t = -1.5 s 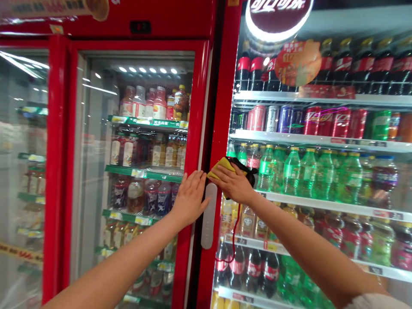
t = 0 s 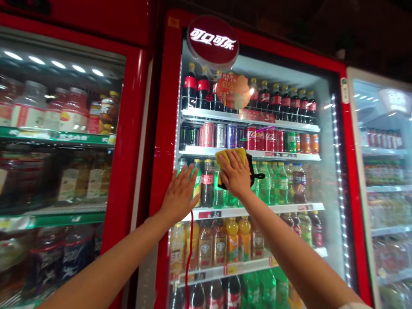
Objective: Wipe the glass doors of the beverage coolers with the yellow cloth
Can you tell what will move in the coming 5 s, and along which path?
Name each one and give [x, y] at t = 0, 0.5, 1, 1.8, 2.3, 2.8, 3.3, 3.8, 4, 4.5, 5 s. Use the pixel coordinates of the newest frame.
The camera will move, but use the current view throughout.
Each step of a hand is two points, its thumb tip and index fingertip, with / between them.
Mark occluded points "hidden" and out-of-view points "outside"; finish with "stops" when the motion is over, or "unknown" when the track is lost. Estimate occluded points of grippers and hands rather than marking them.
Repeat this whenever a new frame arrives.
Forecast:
yellow cleaning cloth with black backing: [233, 165] [240, 175] [255, 183] [277, 169] [286, 180] [311, 187] [315, 173] [319, 166] [333, 179] [337, 171] [337, 173]
left hand: [197, 192]/[199, 170] [217, 192]/[220, 170] [226, 195]/[230, 174] [254, 190]/[259, 170] [267, 193]/[271, 173] [275, 189]/[280, 171] [277, 193]/[287, 176] [291, 194]/[301, 178] [297, 196]/[307, 180] [312, 196]/[320, 182] [323, 196]/[332, 182]
right hand: [222, 172]/[219, 157] [229, 183]/[225, 168] [246, 188]/[243, 173] [266, 174]/[264, 160] [277, 185]/[274, 171] [296, 188]/[299, 174] [303, 173]/[304, 162] [308, 168]/[307, 158] [322, 181]/[323, 169] [328, 174]/[326, 163] [332, 179]/[324, 169]

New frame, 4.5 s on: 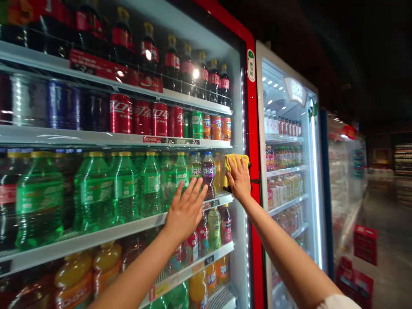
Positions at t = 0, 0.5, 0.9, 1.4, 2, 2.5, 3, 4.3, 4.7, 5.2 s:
yellow cleaning cloth with black backing: [236, 169] [238, 171] [252, 177] [255, 181] [256, 189] [255, 171] [250, 174] [215, 197] [225, 193] [218, 211]
left hand: [202, 207]/[208, 187] [218, 203]/[225, 184] [226, 203]/[234, 183] [232, 201]/[239, 181] [233, 207]/[240, 187] [230, 210]/[233, 190] [217, 216]/[221, 193] [184, 241]/[174, 211] [175, 252]/[172, 219] [145, 264]/[130, 228]
right hand: [228, 173]/[227, 160] [233, 178]/[226, 167] [246, 180]/[243, 168] [247, 181]/[247, 169] [249, 193]/[249, 179] [249, 176]/[249, 165] [241, 179]/[242, 166] [206, 208]/[204, 190] [213, 202]/[215, 184] [204, 221]/[204, 204]

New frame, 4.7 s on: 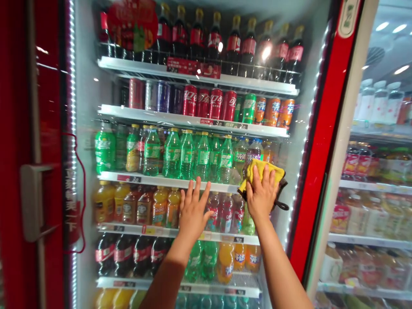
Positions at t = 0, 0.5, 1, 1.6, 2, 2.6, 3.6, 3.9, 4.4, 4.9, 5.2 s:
yellow cleaning cloth with black backing: [263, 179] [251, 193] [210, 195] [193, 186] [188, 166] [180, 175] [146, 193] [137, 173] [117, 186] [88, 191] [80, 180]
left hand: [209, 209]/[210, 183] [190, 206]/[184, 178] [174, 206]/[166, 179] [156, 202]/[151, 174] [138, 202]/[133, 174] [122, 209]/[125, 183] [93, 208]/[99, 182] [63, 206]/[73, 181] [45, 216]/[46, 186] [38, 222]/[29, 190] [35, 224]/[27, 193]
right hand: [248, 183]/[254, 167] [237, 197]/[239, 182] [202, 201]/[199, 185] [185, 195]/[180, 178] [180, 175]/[175, 155] [171, 183]/[166, 163] [137, 202]/[128, 186] [126, 179]/[124, 160] [105, 194]/[102, 177] [75, 202]/[64, 189] [65, 190]/[57, 174]

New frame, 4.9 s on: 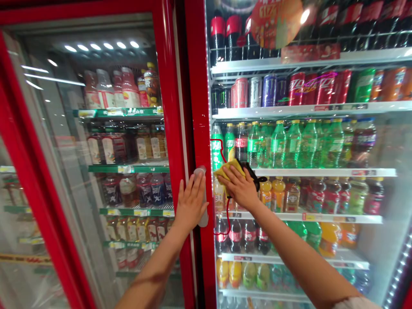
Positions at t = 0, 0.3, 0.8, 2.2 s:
yellow cleaning cloth with black backing: [234, 175] [225, 167] [219, 176] [226, 189]
left hand: [209, 201]/[206, 177] [208, 202]/[205, 179] [200, 203]/[195, 179] [196, 208]/[199, 187]
right hand: [225, 184]/[216, 175] [215, 176]/[208, 164] [215, 182]/[204, 175] [223, 195]/[214, 183]

